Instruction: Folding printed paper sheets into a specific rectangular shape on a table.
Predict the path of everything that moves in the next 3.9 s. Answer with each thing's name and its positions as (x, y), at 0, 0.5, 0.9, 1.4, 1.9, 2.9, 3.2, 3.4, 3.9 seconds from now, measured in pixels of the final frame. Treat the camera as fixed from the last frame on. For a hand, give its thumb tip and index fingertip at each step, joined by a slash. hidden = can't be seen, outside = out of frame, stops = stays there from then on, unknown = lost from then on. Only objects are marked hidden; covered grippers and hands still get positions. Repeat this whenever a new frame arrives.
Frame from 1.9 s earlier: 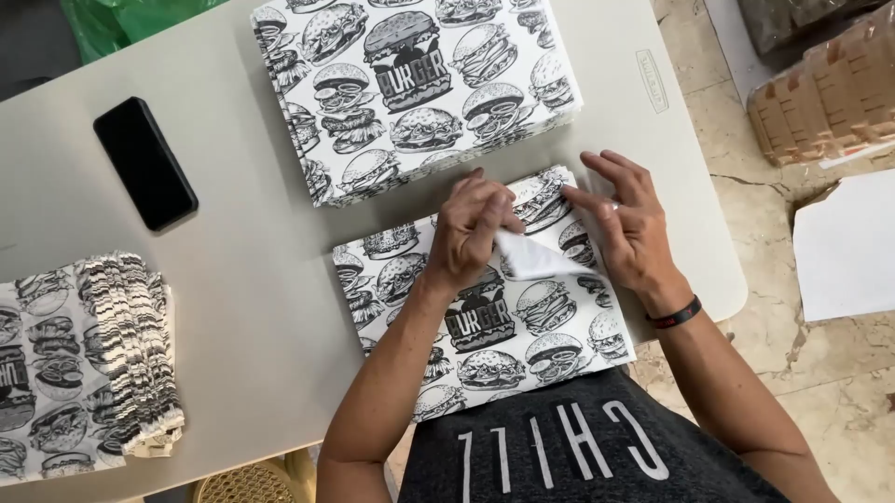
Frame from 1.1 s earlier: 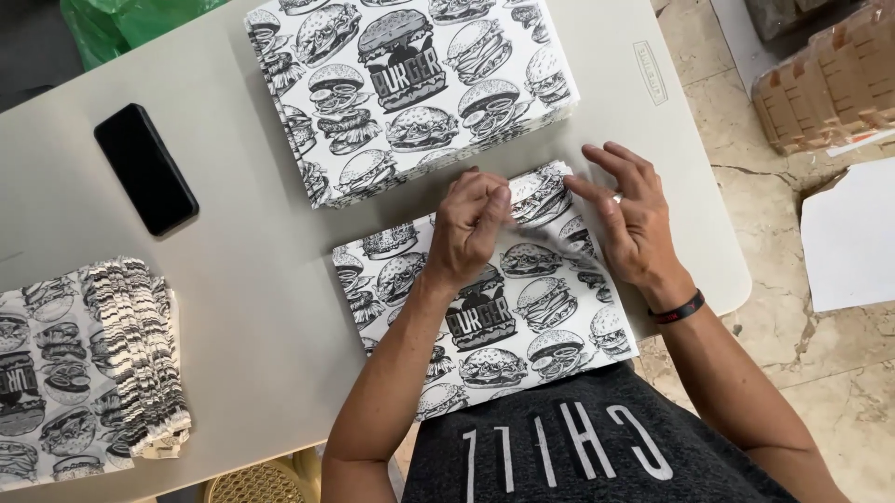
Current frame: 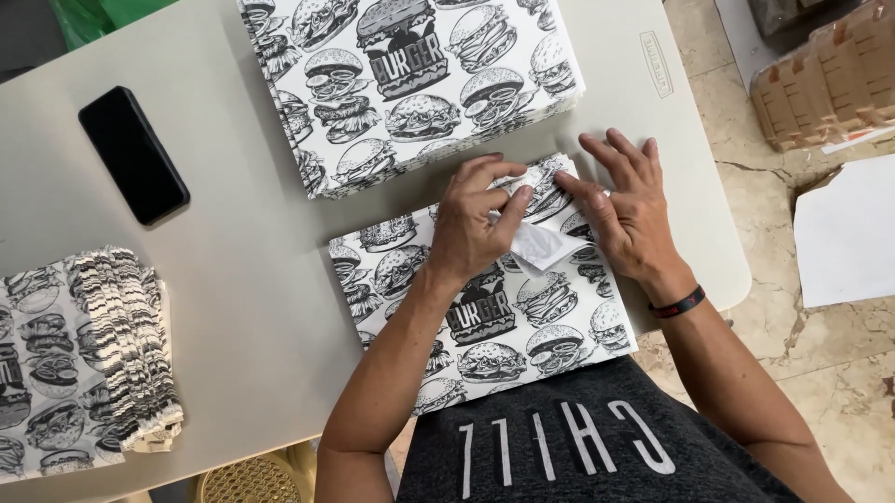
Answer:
left hand: (530, 189)/(513, 219) (520, 191)/(513, 180) (530, 191)/(514, 220) (529, 192)/(516, 203) (532, 204)/(523, 208) (535, 202)/(512, 223) (534, 202)/(521, 210) (529, 204)/(530, 195) (529, 197)/(514, 221)
right hand: (591, 193)/(556, 176) (634, 188)/(580, 170) (596, 191)/(558, 176) (634, 192)/(578, 167) (626, 188)/(573, 171) (595, 195)/(557, 178) (617, 202)/(565, 173) (628, 195)/(575, 169) (596, 193)/(561, 175)

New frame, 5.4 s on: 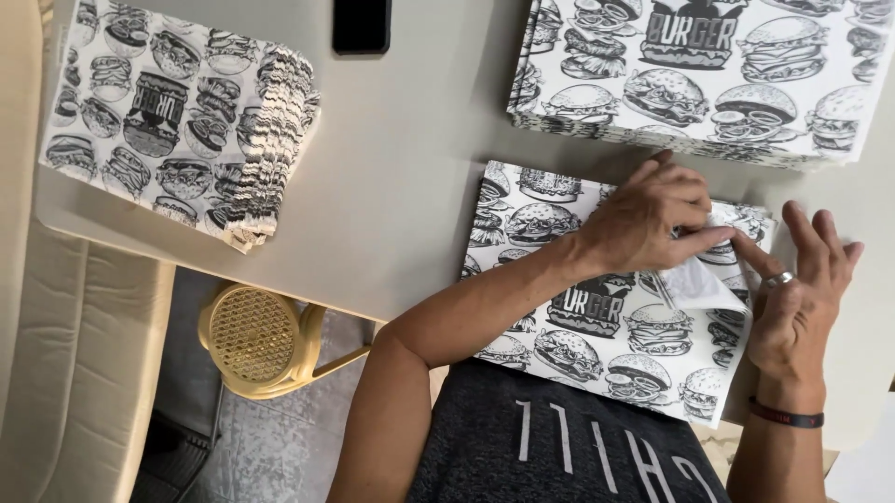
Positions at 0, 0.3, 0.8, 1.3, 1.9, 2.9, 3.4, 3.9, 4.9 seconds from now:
burger-print paper sheets: (610, 292) (612, 294) (622, 291) (627, 290) (633, 292) (628, 290) (637, 294) stops
left hand: (723, 245)/(698, 236) (731, 243)/(731, 209) (723, 231)/(681, 241) (723, 244)/(714, 237) (738, 232)/(688, 247) (727, 232)/(680, 243) (737, 225)/(680, 254) (733, 232)/(683, 244) (737, 229)/(715, 220)
right hand: (793, 292)/(742, 237) (836, 294)/(809, 217) (804, 269)/(757, 231) (857, 293)/(807, 227) (807, 273)/(762, 231) (804, 273)/(757, 231) (836, 277)/(775, 233) (798, 274)/(746, 231) (828, 284)/(773, 233)

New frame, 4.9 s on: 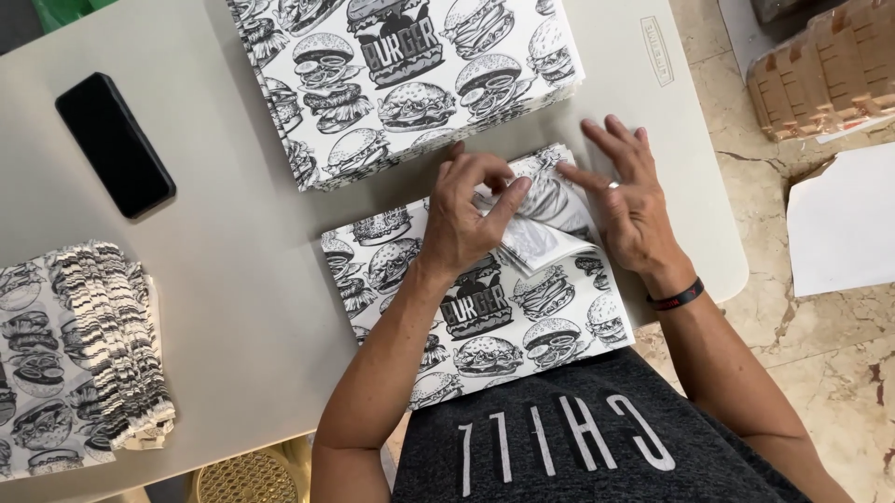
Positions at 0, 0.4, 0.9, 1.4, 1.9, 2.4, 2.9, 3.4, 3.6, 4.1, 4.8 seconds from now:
left hand: (527, 184)/(511, 183) (524, 180)/(508, 219) (525, 187)/(512, 180) (524, 178)/(506, 216) (510, 179)/(511, 201) (525, 177)/(506, 213) (525, 187)/(507, 181) (522, 178)/(503, 210) (524, 179)/(503, 211) (522, 180)/(505, 218) (531, 186)/(505, 210)
right hand: (607, 193)/(557, 169) (600, 181)/(557, 168) (620, 194)/(559, 168) (595, 188)/(550, 170) (624, 181)/(566, 163) (589, 189)/(547, 174) (628, 179)/(572, 159) (590, 186)/(549, 169) (586, 195)/(544, 177) (601, 182)/(559, 168) (629, 180)/(573, 157)

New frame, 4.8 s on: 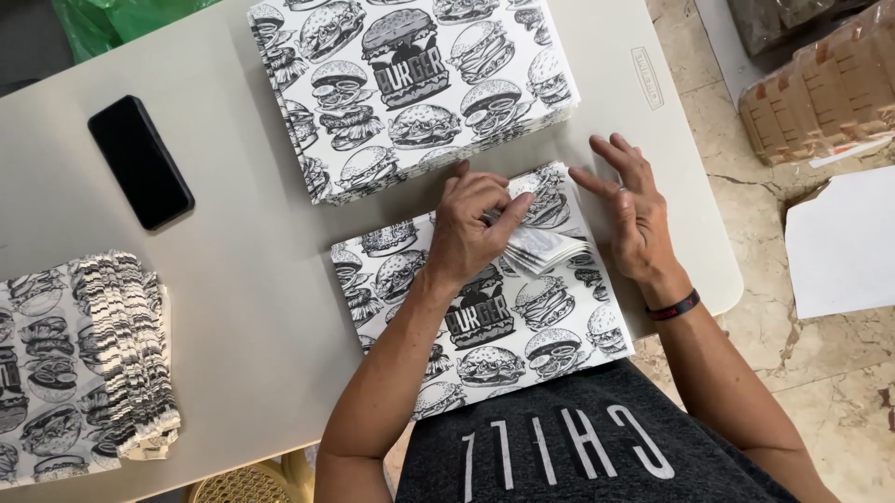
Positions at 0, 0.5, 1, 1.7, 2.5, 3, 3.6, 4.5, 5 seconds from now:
burger-print paper sheets: (492, 289) (491, 290) (492, 291) (476, 301) stops
left hand: (531, 199)/(507, 223) (523, 199)/(506, 225) (522, 196)/(510, 201) (171, 201)/(138, 188) (133, 223)/(117, 194) (526, 307)/(530, 217) (519, 225)/(528, 212) (493, 236)/(510, 230) (490, 237)/(501, 239)
right hand: (622, 193)/(570, 173) (592, 195)/(554, 184) (629, 240)/(608, 150) (570, 230)/(567, 223) (572, 233)/(563, 221) (567, 231)/(560, 221) (571, 231)/(560, 218) (584, 139)/(578, 150) (595, 161)/(622, 181)

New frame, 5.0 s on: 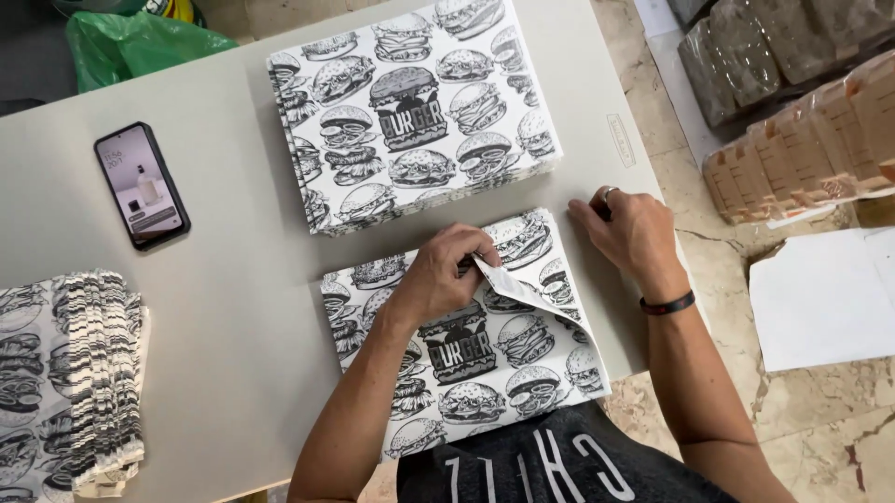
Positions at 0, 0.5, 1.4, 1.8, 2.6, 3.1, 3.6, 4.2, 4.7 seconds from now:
left hand: (480, 267)/(490, 268) (479, 270)/(489, 269) (480, 266)/(485, 269) (502, 278)/(504, 271) (506, 255)/(496, 265) (509, 265)/(501, 259) (498, 251)/(494, 278) (509, 260)/(494, 236) (510, 247)/(488, 268)
right hand: (577, 203)/(601, 222) (591, 193)/(606, 210) (615, 219)/(602, 221) (592, 203)/(583, 192) (567, 247)/(540, 218) (575, 256)/(539, 225) (581, 247)/(545, 223) (599, 250)/(560, 214) (571, 252)/(541, 226)

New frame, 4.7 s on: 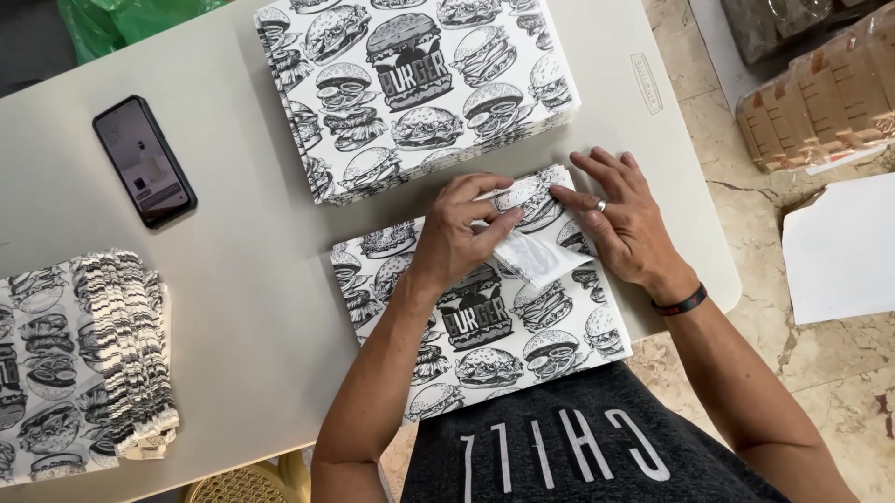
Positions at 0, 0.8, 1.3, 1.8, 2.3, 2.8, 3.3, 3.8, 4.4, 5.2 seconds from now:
left hand: (520, 211)/(497, 234) (517, 208)/(492, 232) (505, 205)/(493, 226) (515, 203)/(489, 227) (519, 210)/(492, 230) (521, 218)/(508, 183) (511, 225)/(506, 223) (510, 217)/(500, 235) (520, 225)/(509, 203) (525, 218)/(502, 224)
right hand: (585, 214)/(552, 187) (595, 207)/(558, 183) (612, 205)/(568, 173) (586, 217)/(551, 190) (611, 200)/(582, 165) (562, 215)/(563, 220) (557, 225)/(560, 229) (588, 210)/(558, 184) (606, 209)/(563, 180) (596, 214)/(557, 179)

